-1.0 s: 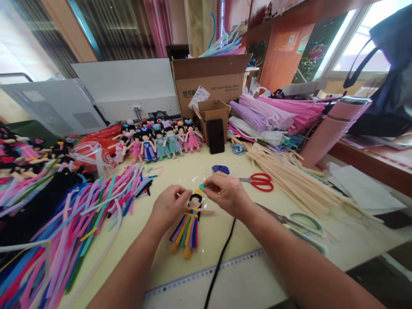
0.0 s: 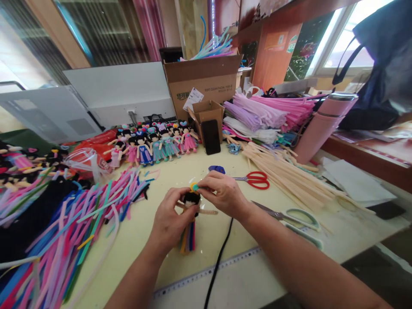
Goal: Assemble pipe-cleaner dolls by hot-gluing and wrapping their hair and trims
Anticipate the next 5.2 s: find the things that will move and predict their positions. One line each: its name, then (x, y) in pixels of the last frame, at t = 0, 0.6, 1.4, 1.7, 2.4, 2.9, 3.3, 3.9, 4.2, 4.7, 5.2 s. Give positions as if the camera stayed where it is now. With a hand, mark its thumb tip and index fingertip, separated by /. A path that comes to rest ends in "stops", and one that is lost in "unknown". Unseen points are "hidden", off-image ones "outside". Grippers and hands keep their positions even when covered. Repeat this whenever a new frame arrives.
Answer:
small teal pipe-cleaner coil: (196, 188) (195, 188) (188, 203) (188, 197) (188, 201) (189, 202) (188, 198) (189, 203) (189, 203) (189, 199) (179, 192)
left hand: (194, 204)/(194, 192) (194, 204)/(190, 193) (191, 203)/(186, 210) (189, 197)/(186, 202) (189, 199)/(188, 206) (191, 204)/(187, 208) (191, 199)/(188, 204) (192, 211)/(189, 214) (191, 205)/(187, 209) (191, 201)/(187, 202) (180, 194)/(176, 195)
right hand: (199, 188)/(196, 191) (197, 191)/(196, 193) (191, 201)/(191, 206) (192, 198)/(191, 204) (191, 201)/(192, 205) (190, 204)/(192, 207) (191, 200)/(191, 204) (192, 209)/(194, 213) (192, 204)/(194, 207) (195, 199)/(195, 206) (211, 170)/(212, 161)

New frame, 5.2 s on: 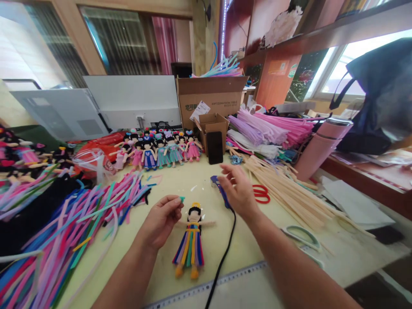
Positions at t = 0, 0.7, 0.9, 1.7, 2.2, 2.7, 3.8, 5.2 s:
small teal pipe-cleaner coil: (182, 199) (173, 194) (173, 194) (173, 194) (172, 193) (172, 193) (172, 193) (165, 190)
blue hot glue gun: (218, 183) (209, 185) (206, 190) (204, 194) (204, 194) (205, 193) (204, 193) (212, 192)
left hand: (184, 202)/(179, 202) (173, 196)/(170, 197) (172, 196)/(169, 197) (172, 197)/(170, 196) (174, 196)/(170, 196) (174, 196)/(170, 195) (174, 196)/(170, 196) (166, 193)/(161, 194)
right hand: (216, 180)/(216, 171) (208, 196)/(201, 195) (202, 200)/(199, 202) (199, 202)/(202, 207) (199, 203)/(201, 207) (200, 203)/(204, 208) (200, 202)/(203, 208) (219, 197)/(218, 190)

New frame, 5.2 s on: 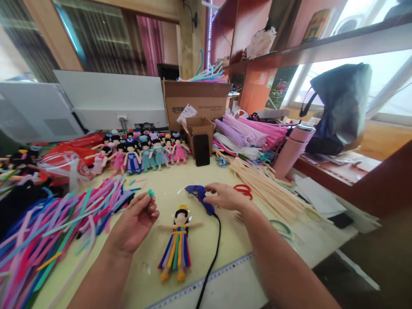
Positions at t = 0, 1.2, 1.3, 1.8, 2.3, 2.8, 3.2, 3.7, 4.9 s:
small teal pipe-cleaner coil: (151, 193) (160, 198) (161, 198) (163, 198) (164, 199) (164, 200) (163, 200) (167, 207) (166, 207)
red-handled scissors: (241, 191) (187, 219) (185, 214) (183, 211) (184, 211) (191, 221) (198, 219) (202, 220) (198, 220)
left hand: (152, 196)/(147, 197) (161, 199)/(158, 200) (163, 200)/(160, 201) (165, 201)/(163, 201) (165, 201)/(162, 202) (166, 201)/(163, 203) (164, 201)/(161, 207) (169, 208)/(165, 214) (167, 206)/(162, 212)
right hand: (206, 197)/(205, 191) (183, 210)/(180, 208) (183, 211)/(180, 210) (182, 210)/(180, 211) (182, 211)/(179, 212) (183, 216)/(178, 214) (186, 213)/(182, 210) (187, 216)/(182, 212) (188, 213)/(179, 213)

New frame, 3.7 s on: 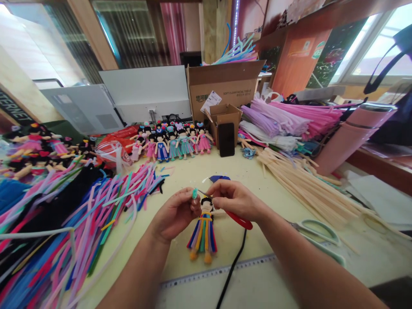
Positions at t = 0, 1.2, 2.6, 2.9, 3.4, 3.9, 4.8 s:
red-handled scissors: (230, 210) (226, 210) (226, 210) (226, 210) (223, 206) (215, 200) (214, 199)

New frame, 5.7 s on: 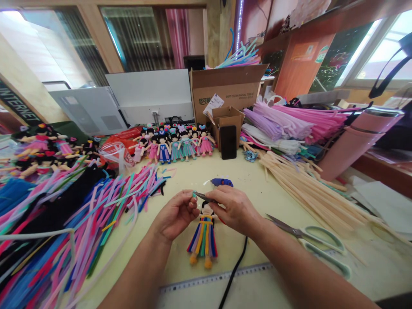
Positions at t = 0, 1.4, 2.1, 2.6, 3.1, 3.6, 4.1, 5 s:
small teal pipe-cleaner coil: (194, 196) (189, 188) (204, 196) (208, 198) (204, 195) stops
red-handled scissors: (214, 203) (233, 204) (261, 199) stops
left hand: (193, 195)/(192, 194) (190, 190)/(186, 190) (208, 198)/(203, 198) (211, 202)/(207, 201) (209, 198)/(202, 198) (209, 199)/(204, 198) (209, 200)/(203, 198) (205, 198)/(201, 197)
right hand: (210, 202)/(205, 203) (222, 193)/(218, 189) (214, 194)/(211, 194) (207, 200)/(212, 202) (210, 194)/(212, 197) (209, 196)/(209, 193) (210, 198)/(207, 193) (208, 196)/(208, 189)

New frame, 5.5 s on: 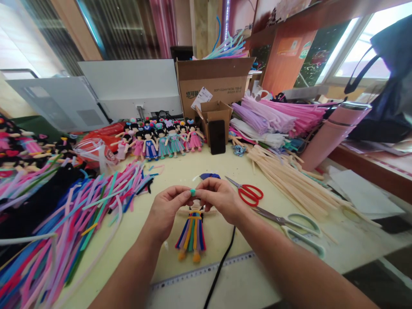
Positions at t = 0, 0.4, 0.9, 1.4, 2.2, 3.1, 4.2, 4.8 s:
left hand: (194, 193)/(193, 193) (194, 191)/(191, 194) (195, 196)/(189, 197) (194, 194)/(191, 193) (193, 194)/(186, 192) (195, 195)/(189, 191) (192, 194)/(185, 187) (199, 211)/(188, 213)
right hand: (192, 192)/(197, 192) (193, 191)/(198, 191) (199, 190)/(194, 183) (203, 186)/(198, 181) (197, 199)/(188, 184) (193, 200)/(182, 187) (194, 200)/(187, 182) (203, 192)/(194, 176)

